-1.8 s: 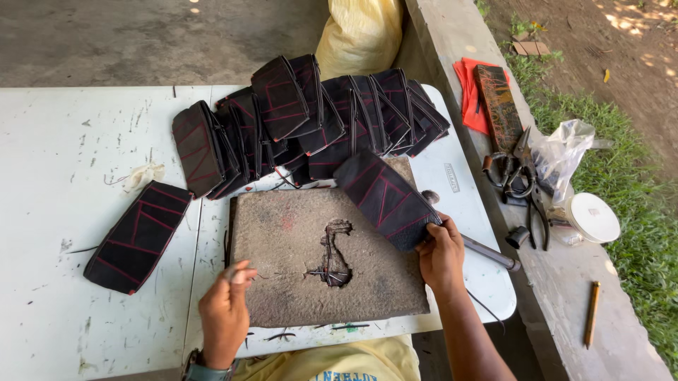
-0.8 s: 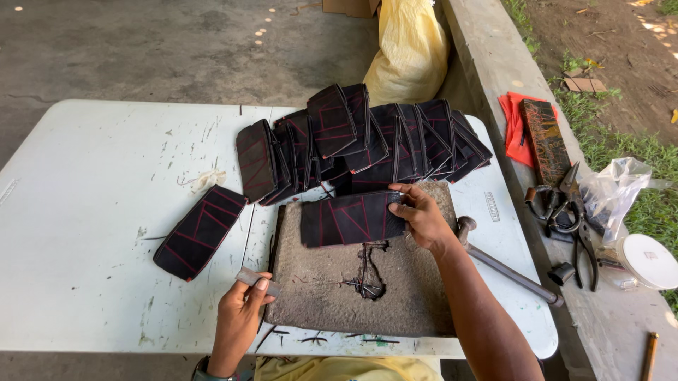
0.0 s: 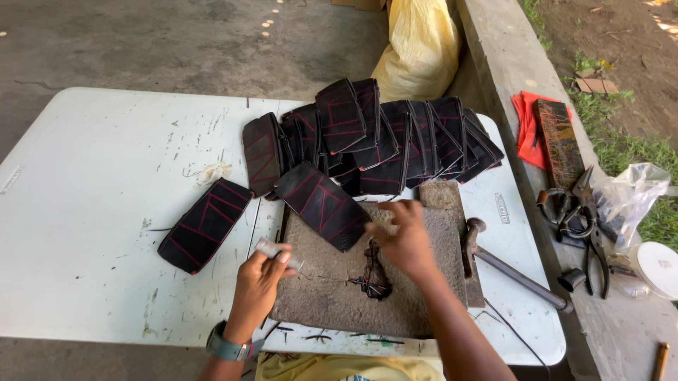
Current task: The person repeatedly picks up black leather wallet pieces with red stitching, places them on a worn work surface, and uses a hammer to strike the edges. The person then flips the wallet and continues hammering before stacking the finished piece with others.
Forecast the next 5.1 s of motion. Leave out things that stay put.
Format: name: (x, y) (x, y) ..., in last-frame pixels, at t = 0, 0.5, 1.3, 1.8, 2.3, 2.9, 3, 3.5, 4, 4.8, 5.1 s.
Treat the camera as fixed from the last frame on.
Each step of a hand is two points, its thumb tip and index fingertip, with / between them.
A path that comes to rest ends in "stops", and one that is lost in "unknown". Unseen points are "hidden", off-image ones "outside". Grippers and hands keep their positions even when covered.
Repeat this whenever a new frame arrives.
black wallet with red stitching: (322, 205) (321, 205) (336, 218) (306, 209) (154, 194) (146, 204) stops
black wallet with red stitching: (206, 225) (206, 225) (206, 225) (206, 225) (206, 225) (210, 229) (216, 223) (336, 220) (332, 217) (353, 221) (353, 221)
metal hammer: (502, 266) (502, 266) (502, 266) (502, 266) (502, 266) (502, 266) (502, 266) (502, 266) (502, 266) (486, 257) (496, 265)
small flat metal chisel: (278, 254) (277, 214) (197, 242) (200, 219) (100, 248) (166, 257) (154, 256) (285, 208) (260, 253) (284, 235) (299, 228)
left hand: (286, 255)/(291, 249) (284, 215)/(288, 211) (218, 234)/(210, 232) (211, 220)/(210, 208) (139, 232)/(101, 239) (192, 254)/(183, 258) (183, 252)/(176, 256) (298, 215)/(301, 208) (271, 263)/(270, 262) (293, 241)/(291, 243) (308, 236)/(299, 234)
right hand: (371, 230)/(381, 208) (418, 248)/(431, 225) (371, 217)/(377, 200) (355, 195)/(357, 176) (362, 226)/(366, 206) (351, 240)/(356, 223) (357, 235)/(363, 218) (426, 249)/(449, 221) (363, 248)/(349, 209) (465, 262)/(478, 226) (498, 275)/(505, 265)

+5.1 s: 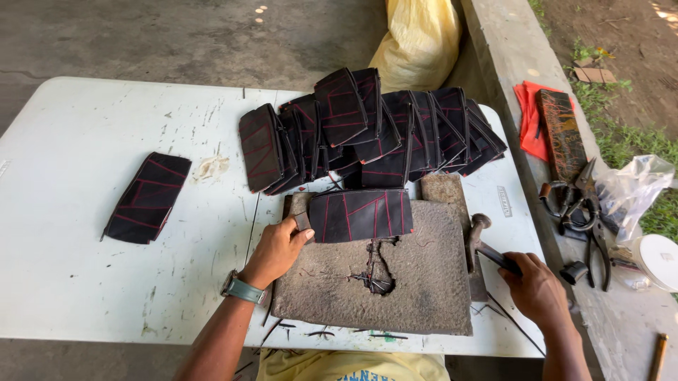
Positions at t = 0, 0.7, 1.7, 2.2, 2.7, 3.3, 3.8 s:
metal hammer: (500, 259) (508, 238) (476, 239) (469, 236) (421, 222) (400, 207) (379, 218)
right hand: (502, 269)/(509, 259) (499, 255)/(493, 253) (469, 257)/(460, 256) (461, 255)/(452, 252) (408, 242)/(417, 239) (398, 217)/(405, 205) (387, 220)/(375, 201)

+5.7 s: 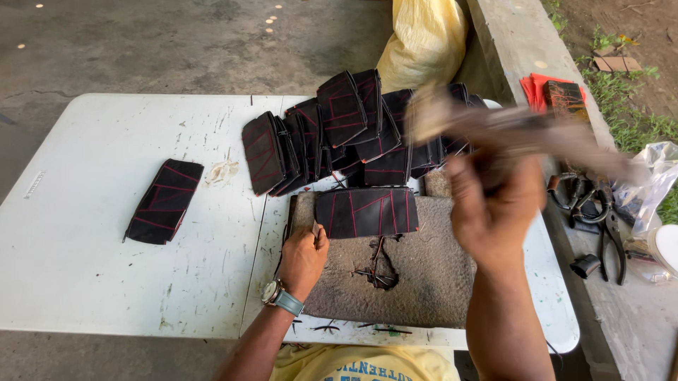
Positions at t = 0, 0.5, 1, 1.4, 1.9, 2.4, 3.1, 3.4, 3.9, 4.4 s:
black wallet with red stitching: (367, 213) (367, 213) (366, 219) (362, 224) (371, 245) (371, 258) (382, 292) (378, 216) (349, 268) (345, 294)
metal hammer: (506, 143) (427, 217) (486, 274) stops
small flat metal chisel: (315, 229) (300, 234) (295, 234) (282, 245) (287, 244) (305, 254) (306, 259) (313, 288) (281, 279) (295, 262)
left hand: (323, 230)/(319, 232) (311, 229)/(309, 232) (304, 236)/(310, 236) (310, 240)/(309, 229) (318, 251)/(322, 253) (328, 257)/(327, 256) (332, 255)/(335, 252) (344, 285)/(343, 287) (309, 267)/(308, 263) (305, 257)/(304, 237)
right hand: (454, 165)/(467, 168) (426, 225)/(430, 213) (400, 249)/(406, 208) (353, 218)/(362, 198) (378, 226)/(378, 218) (375, 263)/(378, 244) (392, 270)/(383, 248) (397, 245)/(399, 252) (372, 275)/(374, 261) (355, 263)/(350, 262)

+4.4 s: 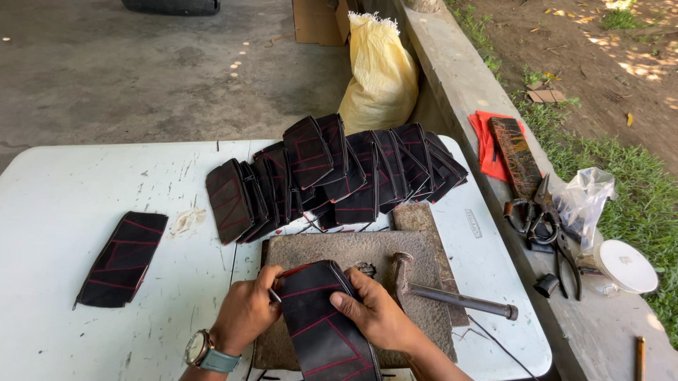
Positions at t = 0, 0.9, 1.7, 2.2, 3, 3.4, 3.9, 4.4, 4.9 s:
black wallet with red stitching: (325, 323) (362, 266) (351, 325) (328, 249) (329, 233) stops
metal hammer: (440, 295) (440, 295) (440, 295) (440, 295) (440, 295) (431, 283) (430, 269) (344, 255) (367, 231)
small flat metal chisel: (273, 295) (307, 326) (274, 286) (276, 299) (295, 257) (291, 259) (298, 264) stops
left hand: (282, 289)/(281, 269) (323, 306)/(317, 301) (277, 268)/(279, 250) (290, 306)/(292, 298) (305, 266)/(302, 263) (301, 267)/(298, 264) (305, 270)/(301, 266) (305, 273)/(296, 276) (300, 275)/(296, 272)
right hand: (333, 291)/(328, 290) (371, 268)/(373, 247) (366, 307)/(356, 296) (333, 246)/(352, 206) (381, 274)/(390, 239) (428, 290)/(432, 264) (429, 276)/(433, 267) (356, 244)/(349, 239) (368, 234)/(371, 223)

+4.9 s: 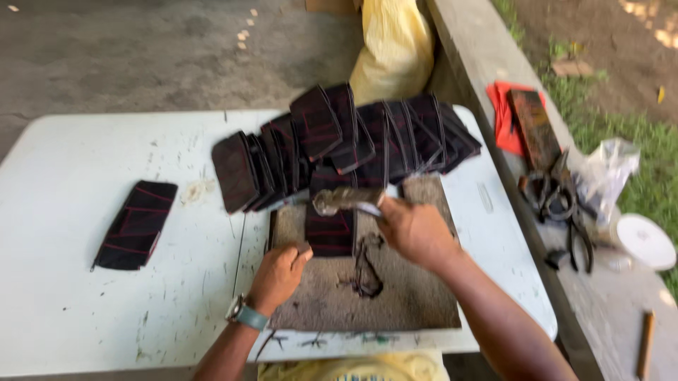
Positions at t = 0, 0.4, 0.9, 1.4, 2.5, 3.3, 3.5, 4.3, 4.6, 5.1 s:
black wallet with red stitching: (332, 215) (332, 215) (332, 215) (332, 215) (332, 215) (332, 215) (332, 215) (337, 208) (303, 230) (367, 212)
metal hammer: (373, 208) (358, 229) (358, 237) (360, 237) (358, 212) (361, 205) (345, 236) (453, 264) stops
small flat metal chisel: (302, 248) (304, 250) (269, 237) (290, 247) (300, 256) (300, 259) (302, 258) (303, 250) (309, 252) (297, 261)
left hand: (308, 255)/(304, 253) (309, 254)/(302, 254) (293, 243)/(290, 246) (302, 247)/(297, 246) (311, 253)/(305, 258) (313, 257)/(302, 269) (313, 255)/(302, 268) (313, 250)/(306, 255) (321, 252)/(310, 264) (298, 256)/(305, 251)
right hand: (377, 214)/(379, 203) (370, 230)/(358, 223) (363, 242)/(357, 234) (371, 243)/(354, 225) (369, 225)/(353, 199) (367, 213)/(364, 207) (360, 230)/(350, 226) (342, 224)/(357, 200) (352, 246)/(349, 240) (392, 234)/(399, 197)

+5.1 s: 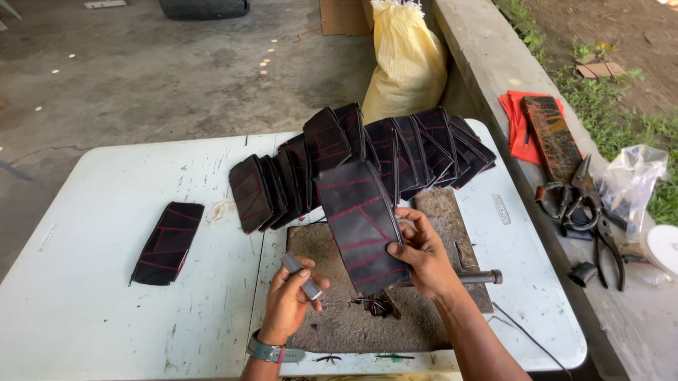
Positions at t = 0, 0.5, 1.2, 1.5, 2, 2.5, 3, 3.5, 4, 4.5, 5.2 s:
black wallet with red stitching: (362, 226) (345, 256) (195, 242) stops
black wallet with red stitching: (327, 141) (327, 141) (315, 136) (325, 139) (355, 225) (341, 237) (341, 237) (335, 243) stops
metal hammer: (458, 277) (458, 277) (458, 277) (458, 277) (458, 277) (458, 277) (452, 309) (464, 313) (453, 303) (439, 271) (425, 258)
small flat metal chisel: (301, 276) (307, 270) (242, 297) (309, 284) (318, 301) (274, 282) (332, 213) (263, 256) (297, 257) (302, 260) (305, 269)
left hand: (302, 271)/(309, 266) (325, 268)/(325, 281) (238, 278)/(249, 272) (311, 276)/(323, 275) (319, 295)/(336, 290) (283, 282)/(289, 277) (340, 218)/(340, 215) (270, 255)/(276, 251) (305, 262)/(305, 261) (309, 263)/(308, 260) (310, 273)/(307, 271)
right hand: (390, 248)/(396, 212) (375, 267)/(371, 233) (329, 164)/(348, 148) (345, 146)/(353, 136) (389, 201)/(387, 189) (408, 280)/(423, 242) (460, 320)/(459, 299) (361, 271)/(347, 239) (447, 313)/(453, 293) (424, 286)/(432, 275) (371, 275)/(372, 266)

